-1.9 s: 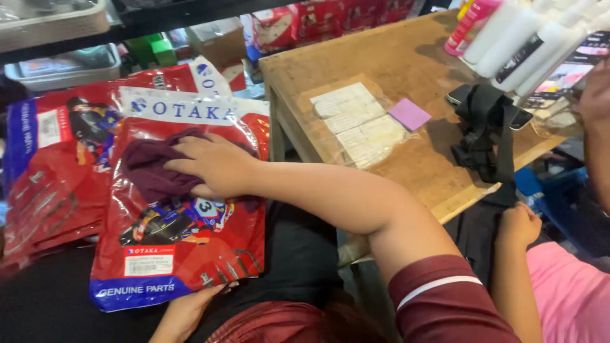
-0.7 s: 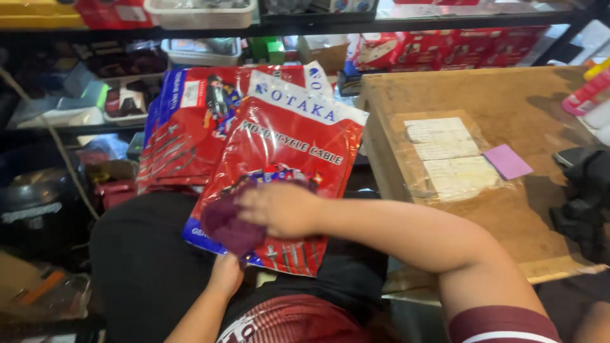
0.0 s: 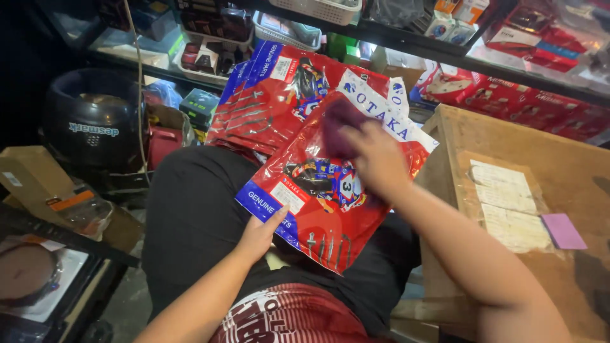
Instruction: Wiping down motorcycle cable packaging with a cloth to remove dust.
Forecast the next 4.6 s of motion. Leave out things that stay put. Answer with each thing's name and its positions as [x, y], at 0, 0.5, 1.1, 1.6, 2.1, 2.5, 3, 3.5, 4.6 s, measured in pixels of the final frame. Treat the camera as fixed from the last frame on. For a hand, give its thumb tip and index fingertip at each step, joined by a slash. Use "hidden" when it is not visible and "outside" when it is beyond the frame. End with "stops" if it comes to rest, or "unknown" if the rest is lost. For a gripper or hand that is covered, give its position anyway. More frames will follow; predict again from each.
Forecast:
maroon cloth: [347, 130] [309, 177] [321, 158] [324, 157] [375, 131] [347, 155] [341, 157] stops
red Otaka motorcycle cable packet: [338, 173] [348, 172] [346, 181] [342, 185] [304, 131] [307, 124] [303, 126] stops
left hand: [284, 210]/[290, 201] [293, 219]/[298, 206] [309, 239]/[316, 233] [308, 247]/[312, 245] [275, 188]/[280, 178] [283, 190]/[290, 172] [280, 191]/[287, 177] stops
right hand: [362, 155]/[344, 130] [315, 194]/[291, 185] [331, 174]/[307, 163] [332, 175]/[312, 161] [381, 153]/[373, 131] [340, 181]/[338, 155] [337, 185]/[331, 159] stops

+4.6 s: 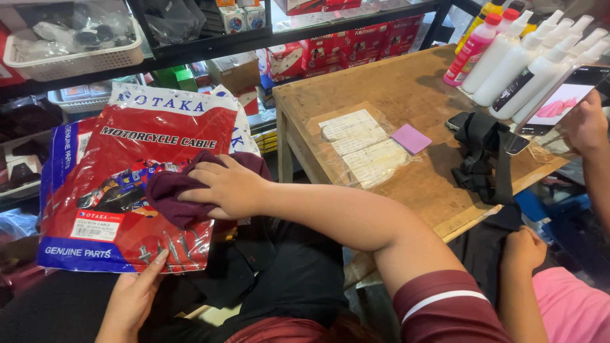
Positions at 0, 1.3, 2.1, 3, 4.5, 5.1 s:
maroon cloth: [194, 189] [210, 153] [224, 111] [208, 164] [204, 171] [210, 141]
red Otaka motorcycle cable packet: [140, 181] [148, 181] [148, 187] [148, 179] [158, 184] [156, 181]
left hand: [160, 257]/[164, 240] [168, 254]/[173, 240] [175, 256]/[175, 236] [163, 249]/[159, 227] [170, 247]/[173, 229] [192, 242]/[192, 224]
right hand: [210, 213]/[182, 195] [230, 161]/[211, 153] [249, 130]/[234, 109] [224, 186]/[199, 166] [221, 188]/[197, 171] [229, 154]/[212, 137]

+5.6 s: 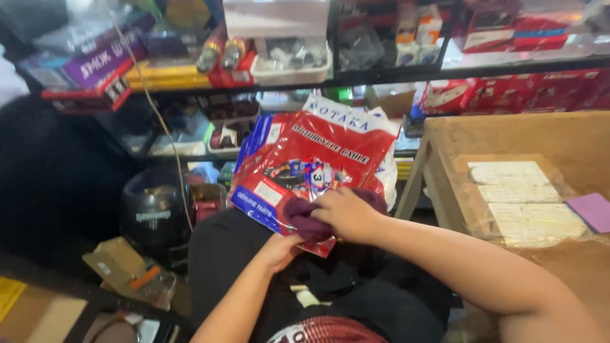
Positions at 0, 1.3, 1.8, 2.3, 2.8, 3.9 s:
maroon cloth: [319, 215] [351, 145] [335, 196] [354, 149] [354, 165] [347, 169]
red Otaka motorcycle cable packet: [315, 171] [323, 194] [329, 198] stops
left hand: [307, 235]/[310, 221] [317, 261]/[319, 247] [301, 245]/[312, 241] [310, 254]/[319, 249] [311, 252]/[320, 249] [301, 244]/[315, 245]
right hand: [330, 228]/[314, 216] [364, 165]/[354, 150] [329, 220]/[324, 201] [362, 168]/[355, 148] [347, 185]/[341, 159] [342, 191]/[334, 164]

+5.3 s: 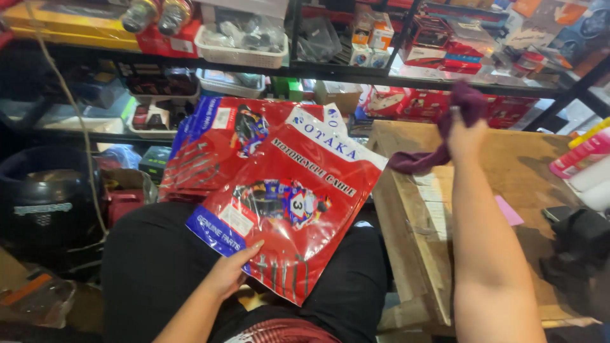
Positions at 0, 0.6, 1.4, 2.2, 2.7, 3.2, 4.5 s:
maroon cloth: [452, 126] [450, 108] [315, 155] [312, 158] [312, 158] [311, 161] [311, 166]
red Otaka motorcycle cable packet: [289, 200] [310, 166] [306, 177] [304, 178] [299, 178] stops
left hand: [258, 246]/[266, 238] [259, 172]/[277, 173] [273, 226]/[285, 233] [272, 232]/[282, 239] [268, 236]/[279, 238] [267, 240]/[277, 240] [268, 244]/[278, 244]
right hand: [457, 109]/[464, 108] [477, 95]/[486, 78] [315, 190]/[307, 167] [315, 191]/[305, 169] [315, 193]/[306, 169] [315, 193]/[306, 171] [316, 200]/[304, 179]

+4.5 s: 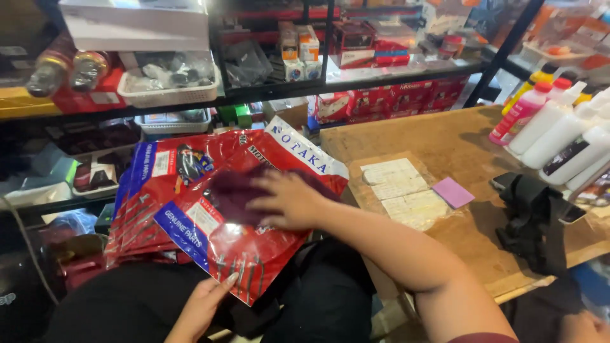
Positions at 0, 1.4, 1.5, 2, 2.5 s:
maroon cloth: [253, 195] [251, 190] [270, 175] [241, 201] [260, 184]
red Otaka motorcycle cable packet: [250, 205] [254, 208] [254, 208] [261, 217] [256, 224]
left hand: [231, 282]/[243, 279] [228, 265]/[236, 254] [227, 266]/[236, 255] [251, 285]/[256, 274] [218, 271]/[223, 257]
right hand: [265, 228]/[248, 210] [258, 199]/[246, 173] [267, 179]/[263, 153] [253, 214]/[237, 184] [261, 196]/[250, 163]

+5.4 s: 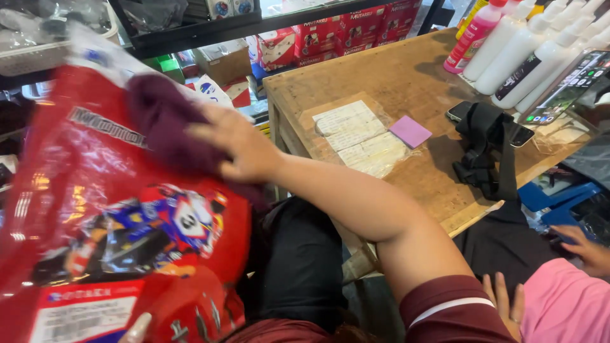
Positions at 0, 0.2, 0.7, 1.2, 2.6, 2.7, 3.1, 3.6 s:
maroon cloth: [176, 129] [140, 223] [167, 241] [167, 202] stops
red Otaka motorcycle cable packet: [133, 210] [106, 197] [145, 197] [145, 195] [145, 193] [144, 192] [146, 193] [149, 197]
left hand: [116, 320]/[134, 302] [115, 299]/[132, 282] [178, 271]/[201, 253] [185, 268]/[213, 255] [189, 268]/[216, 255] stops
right hand: [216, 167]/[191, 130] [202, 230]/[159, 208] [208, 245]/[166, 236] [201, 217]/[163, 190] stops

